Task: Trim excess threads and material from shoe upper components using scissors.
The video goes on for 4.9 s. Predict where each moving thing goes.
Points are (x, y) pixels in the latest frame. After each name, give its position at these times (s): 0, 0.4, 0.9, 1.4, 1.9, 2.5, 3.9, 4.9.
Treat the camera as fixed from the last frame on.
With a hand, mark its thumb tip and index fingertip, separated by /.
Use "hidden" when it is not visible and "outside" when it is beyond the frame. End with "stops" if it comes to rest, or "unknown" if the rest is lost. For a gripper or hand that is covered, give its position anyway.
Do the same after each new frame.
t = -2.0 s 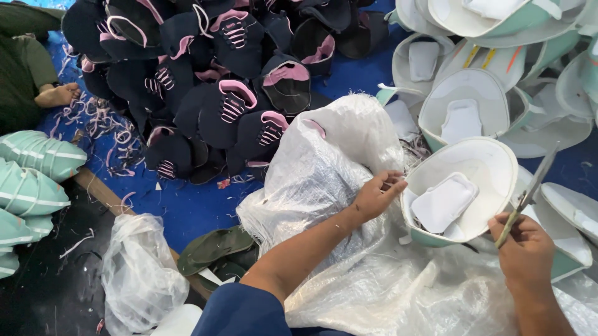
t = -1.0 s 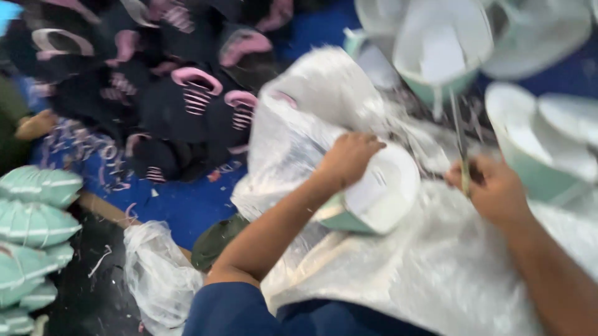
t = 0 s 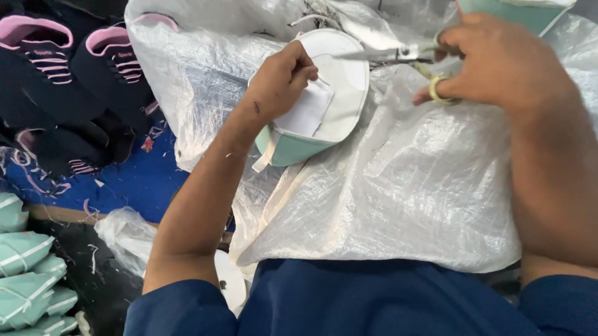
metal scissors with yellowish handles: (404, 53) (380, 90) (375, 89) (392, 40) (452, 7) outside outside (428, 1)
mint and white shoe upper: (316, 101) (314, 102) (313, 101) (307, 102) (313, 55) (355, 109) (314, 83) (318, 85)
mint and white shoe upper: (519, 11) (519, 11) (519, 11) (519, 11) (519, 11) (519, 11) outside (381, 24)
left hand: (313, 70)/(309, 69) (319, 70)/(314, 68) (320, 68)/(314, 69) (256, 51)/(210, 22) (241, 38)/(243, 17) (294, 55)/(295, 65) (253, 62)/(240, 91) (361, 63)/(354, 67)
right hand: (426, 95)/(446, 52) (413, 114)/(419, 92) (411, 110)/(417, 89) (413, 71)/(435, 53) (437, 28)/(438, 29) (485, 6)/(486, 4) (453, 9)/(459, 7) (413, 51)/(453, 34)

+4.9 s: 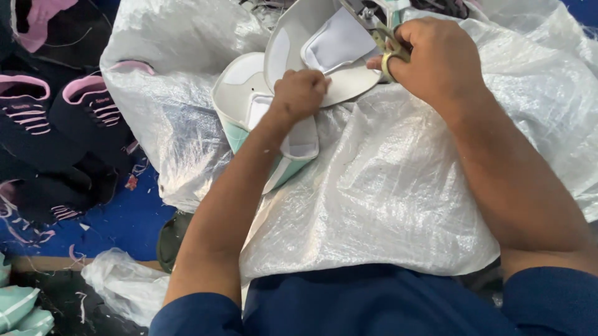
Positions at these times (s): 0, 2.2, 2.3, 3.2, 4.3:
metal scissors with yellowish handles: (371, 22) hidden (420, 32) (396, 73) (383, 74)
mint and white shoe upper: (327, 49) (323, 38) (357, 53) (357, 58) (355, 58)
left hand: (326, 81)/(321, 85) (302, 71)/(295, 83) (341, 106)/(327, 95) (345, 88)/(325, 74) (339, 85)/(321, 78)

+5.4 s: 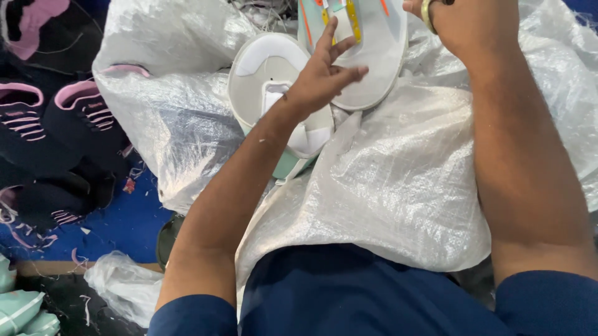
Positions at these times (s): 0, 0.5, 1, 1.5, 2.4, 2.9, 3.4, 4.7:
metal scissors with yellowish handles: hidden outside (339, 20) outside outside (345, 90) (345, 33) (347, 47)
mint and white shoe upper: (360, 42) (348, 28) (357, 10) outside outside outside outside outside
left hand: (363, 70)/(334, 14) outside outside outside (159, 4)/outside (175, 43)/outside (133, 43)/outside (157, 46)/outside

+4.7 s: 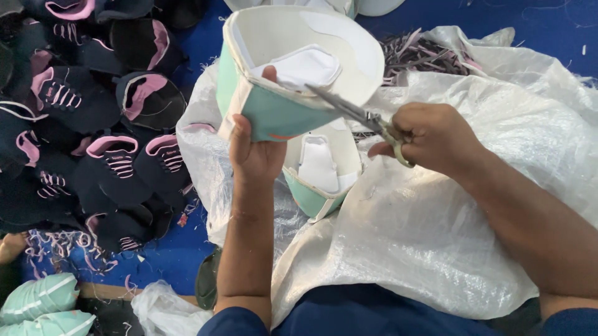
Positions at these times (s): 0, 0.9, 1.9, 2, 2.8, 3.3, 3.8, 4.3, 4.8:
metal scissors with yellowish handles: (374, 121) (373, 141) (370, 131) (373, 127) (371, 128) (367, 127) (369, 130) (380, 111) (385, 99)
mint and white shoe upper: (297, 75) (277, 94) (289, 97) (281, 95) (281, 87) (311, 94) (297, 92) (289, 92) (280, 93)
left hand: (234, 120)/(254, 71) (220, 128)/(247, 76) (251, 129)/(266, 86) (257, 128)/(266, 88) (308, 137)/(307, 127) (335, 151)/(335, 134) (323, 142)/(321, 126) (328, 136)/(323, 123) (327, 133)/(319, 121)
right hand: (374, 156)/(405, 140) (383, 184)/(397, 144) (375, 166)/(406, 148) (376, 164)/(405, 146) (371, 171)/(398, 148) (364, 175)/(393, 143) (368, 181)/(394, 144) (366, 155)/(406, 131) (371, 134)/(415, 128)

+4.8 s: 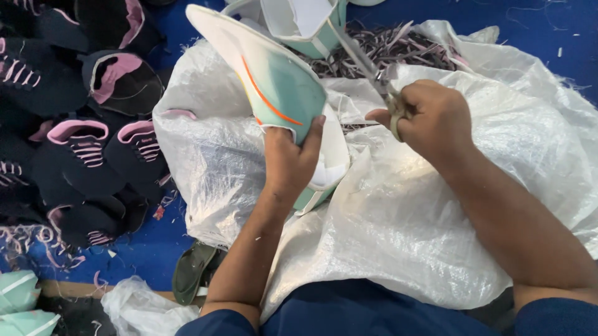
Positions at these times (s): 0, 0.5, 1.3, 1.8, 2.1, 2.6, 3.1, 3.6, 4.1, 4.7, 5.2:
metal scissors with yellowish handles: (383, 86) (384, 80) (363, 110) (356, 127) (357, 128) (370, 115) (398, 85) (386, 80) (391, 82) (402, 76) (381, 100)
mint and white shoe upper: (273, 77) (278, 78) (261, 98) (263, 100) (283, 102) (265, 101) (314, 90) (325, 85) (325, 85) (331, 85) (310, 94)
left hand: (322, 121)/(314, 108) (311, 120)/(305, 109) (259, 116)/(257, 92) (255, 111)/(258, 90) (257, 112)/(279, 93) (268, 122)/(272, 98) (354, 152)/(360, 126) (357, 142)/(358, 129) (360, 139)/(359, 119) (361, 137)/(359, 123) (343, 126)/(335, 113)
right hand: (367, 123)/(412, 117) (367, 121)/(404, 117) (362, 142)/(394, 111) (366, 150)/(388, 122) (366, 147)/(385, 122) (373, 143)/(400, 119) (365, 137)/(379, 128) (370, 122)/(376, 114) (374, 111)/(383, 103) (377, 123)/(384, 113) (372, 126)/(376, 116)

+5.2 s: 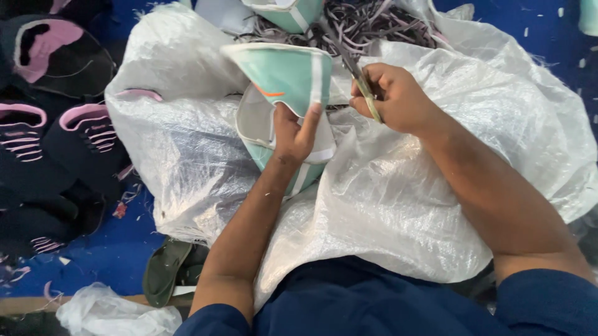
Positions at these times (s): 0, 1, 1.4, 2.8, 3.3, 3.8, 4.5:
metal scissors with yellowish handles: (360, 79) (327, 127) (332, 105) (342, 78) (324, 95) (342, 87) (361, 63)
mint and white shoe upper: (285, 75) (221, 90) (210, 100) (244, 128) (206, 129) (212, 104) (253, 75)
left hand: (321, 108)/(312, 95) (252, 121)/(223, 93) (264, 116)/(242, 95) (264, 108)/(260, 92) (249, 130)/(243, 115) (251, 131)/(244, 116) (275, 89)/(264, 72)
right hand: (351, 106)/(356, 96) (340, 164)/(360, 134) (337, 142)/(365, 127) (341, 124)/(363, 86) (343, 119)/(357, 109) (346, 112)/(367, 103) (346, 90)/(369, 84)

